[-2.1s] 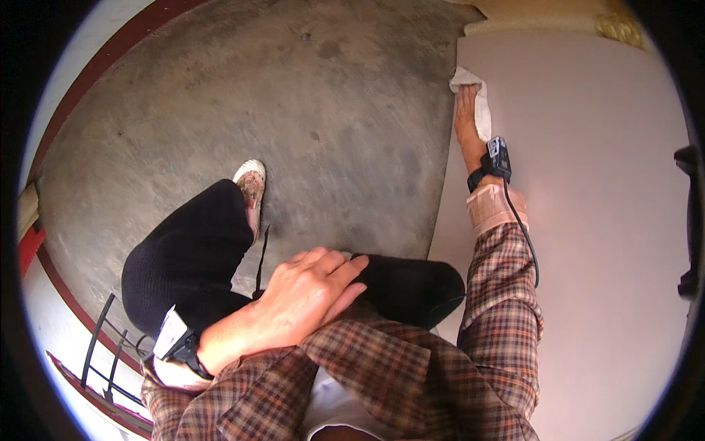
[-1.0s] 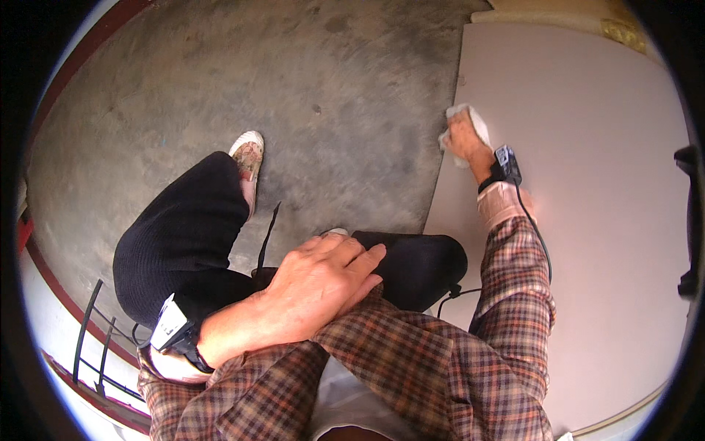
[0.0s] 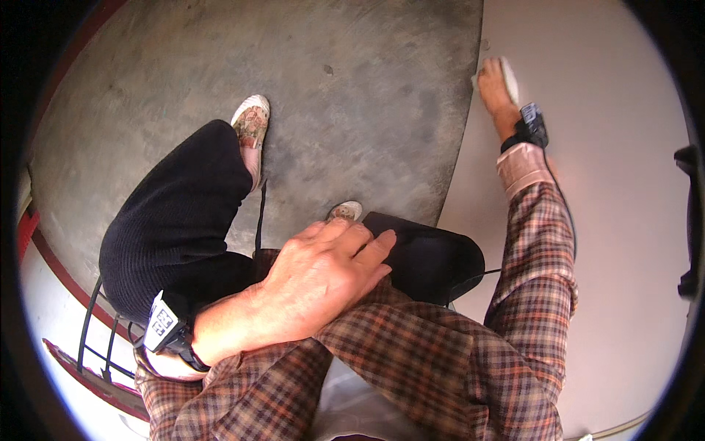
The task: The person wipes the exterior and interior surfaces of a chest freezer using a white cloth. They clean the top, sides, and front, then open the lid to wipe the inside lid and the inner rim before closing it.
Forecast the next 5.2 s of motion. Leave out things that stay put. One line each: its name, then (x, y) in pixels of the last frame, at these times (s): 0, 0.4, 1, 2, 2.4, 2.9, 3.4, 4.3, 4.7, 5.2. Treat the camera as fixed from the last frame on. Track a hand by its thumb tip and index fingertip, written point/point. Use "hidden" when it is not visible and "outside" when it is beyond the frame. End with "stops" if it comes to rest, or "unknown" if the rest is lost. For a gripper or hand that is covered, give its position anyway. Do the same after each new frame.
white cleaning cloth: (502, 79) (487, 134) (499, 79) (492, 33) (488, 43) (501, 40) (498, 56) (485, 131) (593, 97) (468, 211)
left hand: (378, 275)/(388, 238) (385, 276)/(399, 243) (372, 246)/(381, 207) (348, 227)/(353, 191) (353, 215)/(359, 182) (358, 219)/(365, 184) (351, 203)/(359, 167) (355, 223)/(365, 190) (390, 240)/(408, 210) (376, 224)/(388, 202)
right hand: (483, 91)/(482, 83) (470, 135)/(471, 128) (481, 82)/(481, 80) (477, 42)/(471, 40) (475, 31)/(472, 28) (486, 48)/(479, 45) (483, 68)/(479, 66) (470, 140)/(472, 130) (569, 115)/(573, 99) (451, 214)/(457, 203)

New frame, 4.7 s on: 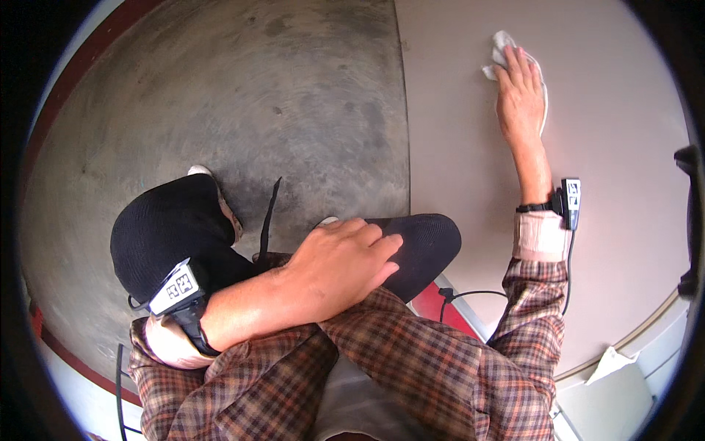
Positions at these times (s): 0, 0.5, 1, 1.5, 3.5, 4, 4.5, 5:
white cleaning cloth: (512, 64) (442, 211) (426, 171) (417, 176) (419, 187) (406, 212) (416, 225) (419, 235)
left hand: (391, 272)/(395, 240) (372, 263)/(374, 240) (373, 271)/(376, 247) (360, 271)/(365, 246) (285, 251)/(284, 234) (280, 171)/(289, 148) (213, 128)/(230, 65) (259, 128)/(274, 78)
right hand: (497, 90)/(496, 74) (428, 220)/(429, 209) (414, 182)/(414, 169) (406, 188)/(408, 174) (425, 212)/(417, 205) (417, 225)/(416, 219) (422, 234)/(420, 234) (426, 241)/(428, 239)

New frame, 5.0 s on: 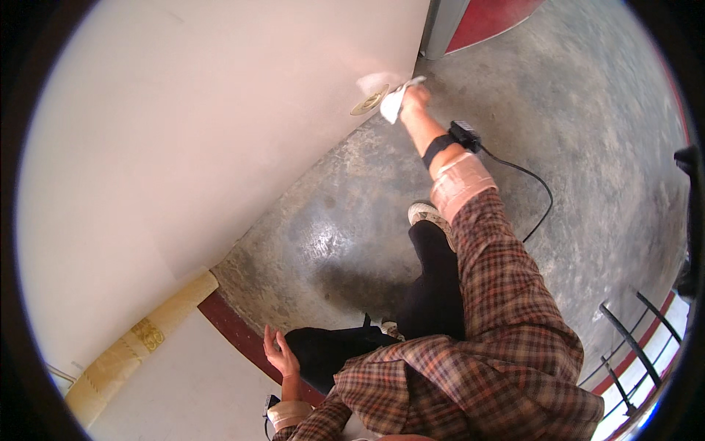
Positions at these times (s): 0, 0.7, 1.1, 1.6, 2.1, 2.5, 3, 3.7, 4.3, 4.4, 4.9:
white cleaning cloth: (397, 100) (323, 128) (315, 120) outside (241, 9) (236, 9) (316, 145) (326, 163) (335, 156) (327, 160) (357, 133)
right hand: (402, 86)/(398, 84) (332, 115)/(332, 96) (314, 119)/(342, 78) (233, 28)/outside (202, 87)/(175, 51) (181, 15)/outside (326, 152)/(306, 158) (343, 165)/(327, 162) (340, 141)/(336, 143) (331, 145)/(327, 147) (359, 113)/(354, 110)

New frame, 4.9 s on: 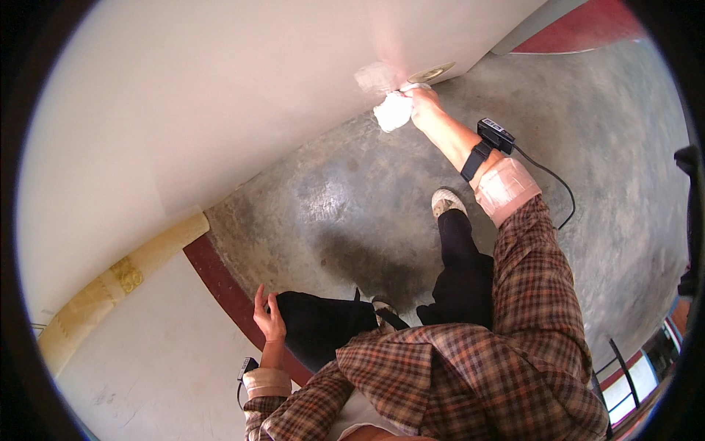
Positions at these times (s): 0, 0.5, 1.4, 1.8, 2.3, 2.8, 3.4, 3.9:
white cleaning cloth: (395, 108) (418, 72) (417, 76) (462, 93) (404, 45) (419, 138) (454, 74) (484, 87)
right hand: (402, 89)/(398, 85) (439, 58)/(423, 54) (415, 67)/(408, 66) (473, 83)/(469, 77) (349, 90)/(406, 38) (428, 129)/(424, 117) (455, 60)/(455, 60) (488, 68)/(490, 70)

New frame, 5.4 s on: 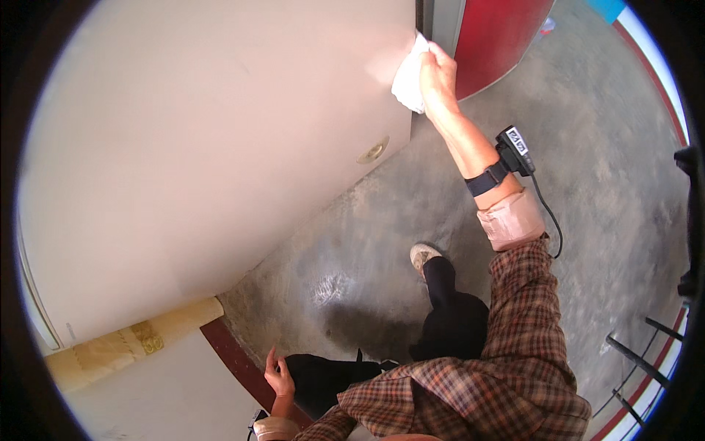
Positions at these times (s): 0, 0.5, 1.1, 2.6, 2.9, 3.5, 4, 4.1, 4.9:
white cleaning cloth: (411, 75) outside hidden (59, 217) (65, 275) (59, 240) (137, 234) (188, 224) (293, 208)
left hand: (281, 358)/(274, 348) (291, 343)/(282, 333) (311, 326)/(302, 315) (304, 326)/(296, 319) (303, 326)/(295, 318) (300, 324)/(291, 317) (303, 328)/(293, 320) (305, 332)/(295, 324) (297, 365)/(284, 354)
right hand: (425, 52)/(410, 45) outside unknown

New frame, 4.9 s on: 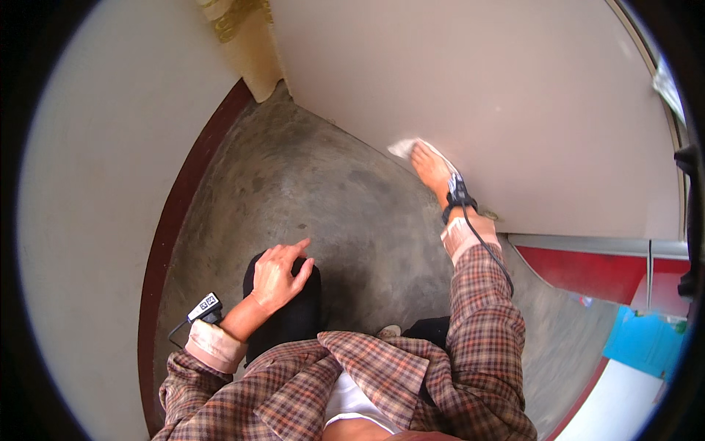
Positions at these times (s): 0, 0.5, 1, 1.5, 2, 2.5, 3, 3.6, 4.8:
white cleaning cloth: (414, 150) (344, 58) (441, 140) (366, 94) (569, 81) outside (617, 88) (586, 68) (570, 119)
left hand: (310, 263)/(307, 243) (302, 286)/(300, 263) (304, 284)/(301, 262) (299, 282)/(296, 261) (302, 271)/(299, 252) (304, 242)/(303, 223) (259, 155)/(260, 146) (294, 108)/(293, 97) (469, 59)/(477, 40)
right hand: (414, 162)/(407, 149) (371, 100)/(349, 79) (455, 161)/(449, 151) (384, 113)/(366, 98) (568, 127)/(565, 89) (566, 56)/(542, 12) (588, 103)/(616, 91) (560, 71)/(591, 65) (582, 124)/(577, 114)

